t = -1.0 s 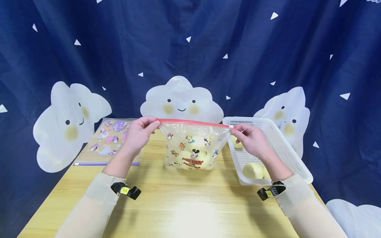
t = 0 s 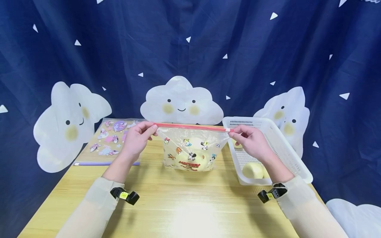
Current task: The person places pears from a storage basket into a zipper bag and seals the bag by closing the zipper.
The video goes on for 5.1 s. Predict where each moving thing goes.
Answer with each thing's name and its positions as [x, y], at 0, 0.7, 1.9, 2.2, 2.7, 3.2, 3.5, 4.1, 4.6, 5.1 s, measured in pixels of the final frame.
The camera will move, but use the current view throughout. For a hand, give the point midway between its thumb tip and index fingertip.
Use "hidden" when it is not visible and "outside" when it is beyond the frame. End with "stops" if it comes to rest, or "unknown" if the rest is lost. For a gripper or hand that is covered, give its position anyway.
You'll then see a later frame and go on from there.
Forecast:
left hand: [155, 127] [184, 120] [222, 130] [216, 130] [205, 130] [193, 129] [186, 129] [172, 128] [160, 128] [153, 127]

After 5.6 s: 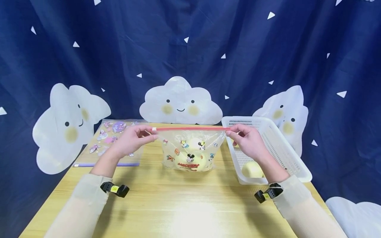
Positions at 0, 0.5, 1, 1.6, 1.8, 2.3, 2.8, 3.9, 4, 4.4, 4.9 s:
clear Mickey bag with red zipper: [189, 148] [190, 145] [190, 125] [193, 118] [193, 118] [194, 114] stops
clear cartoon bag with purple zipper: [108, 141] [108, 141] [108, 141] [108, 141] [108, 141] [108, 141] [108, 141] [118, 141] [119, 142] [122, 144] [147, 163]
left hand: [154, 135] [154, 133] [158, 107] [167, 102] [166, 102] [166, 106] [155, 118] [111, 161] unknown
right hand: [226, 134] [225, 131] [224, 111] [221, 107] [220, 109] [218, 114] [218, 123] [217, 147] stops

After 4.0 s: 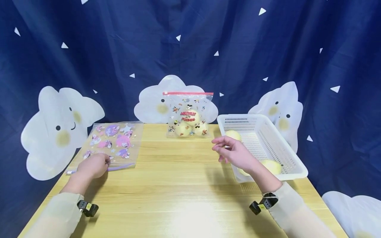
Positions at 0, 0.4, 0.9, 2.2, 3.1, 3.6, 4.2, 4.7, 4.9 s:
clear cartoon bag with purple zipper: [112, 145] [115, 147] [140, 166] [181, 157] [183, 150] [182, 152] [180, 152] stops
right hand: [213, 147] [213, 146] [211, 145] [204, 144] [220, 141] [215, 143] [232, 125] [231, 129] [230, 134]

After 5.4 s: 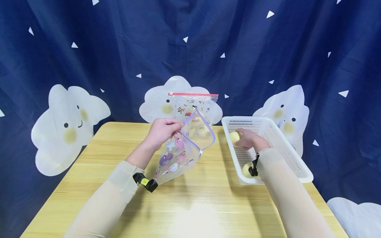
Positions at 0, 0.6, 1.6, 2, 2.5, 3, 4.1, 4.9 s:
clear cartoon bag with purple zipper: [182, 149] [183, 144] [185, 144] [184, 143] stops
pale yellow pear: [236, 138] [238, 131] [215, 115] [210, 123] [177, 158] [174, 163] stops
pale yellow pear: [274, 171] [274, 171] [274, 171] [274, 171] [274, 171] [274, 171] [270, 172] [267, 158]
left hand: [182, 125] [184, 120] [187, 119] [188, 118] [183, 108] [180, 108] stops
right hand: [235, 138] [239, 128] [218, 113] [212, 119] [223, 115] [239, 128] [271, 169] [265, 157]

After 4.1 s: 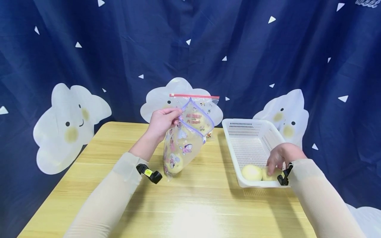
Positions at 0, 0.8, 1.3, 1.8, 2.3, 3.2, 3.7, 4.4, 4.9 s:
pale yellow pear: [271, 174] [268, 160] [258, 144] [246, 125] [232, 116] [208, 123] [206, 123] [182, 146] [185, 148]
right hand: [271, 171] [265, 159] [256, 141] [247, 122] [233, 112] [206, 121] [204, 123] [228, 121] [245, 141]

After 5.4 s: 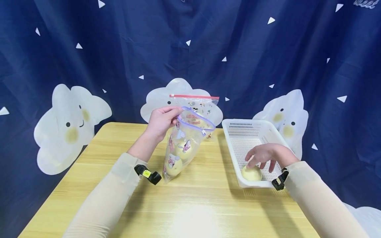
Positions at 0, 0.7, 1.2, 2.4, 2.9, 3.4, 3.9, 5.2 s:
pale yellow pear: [252, 173] [252, 173] [252, 171] [233, 115] [215, 118] [203, 124] [194, 149] [193, 148]
right hand: [247, 165] [251, 174] [252, 170] [235, 113] [216, 115] [206, 123] [216, 124] [200, 150]

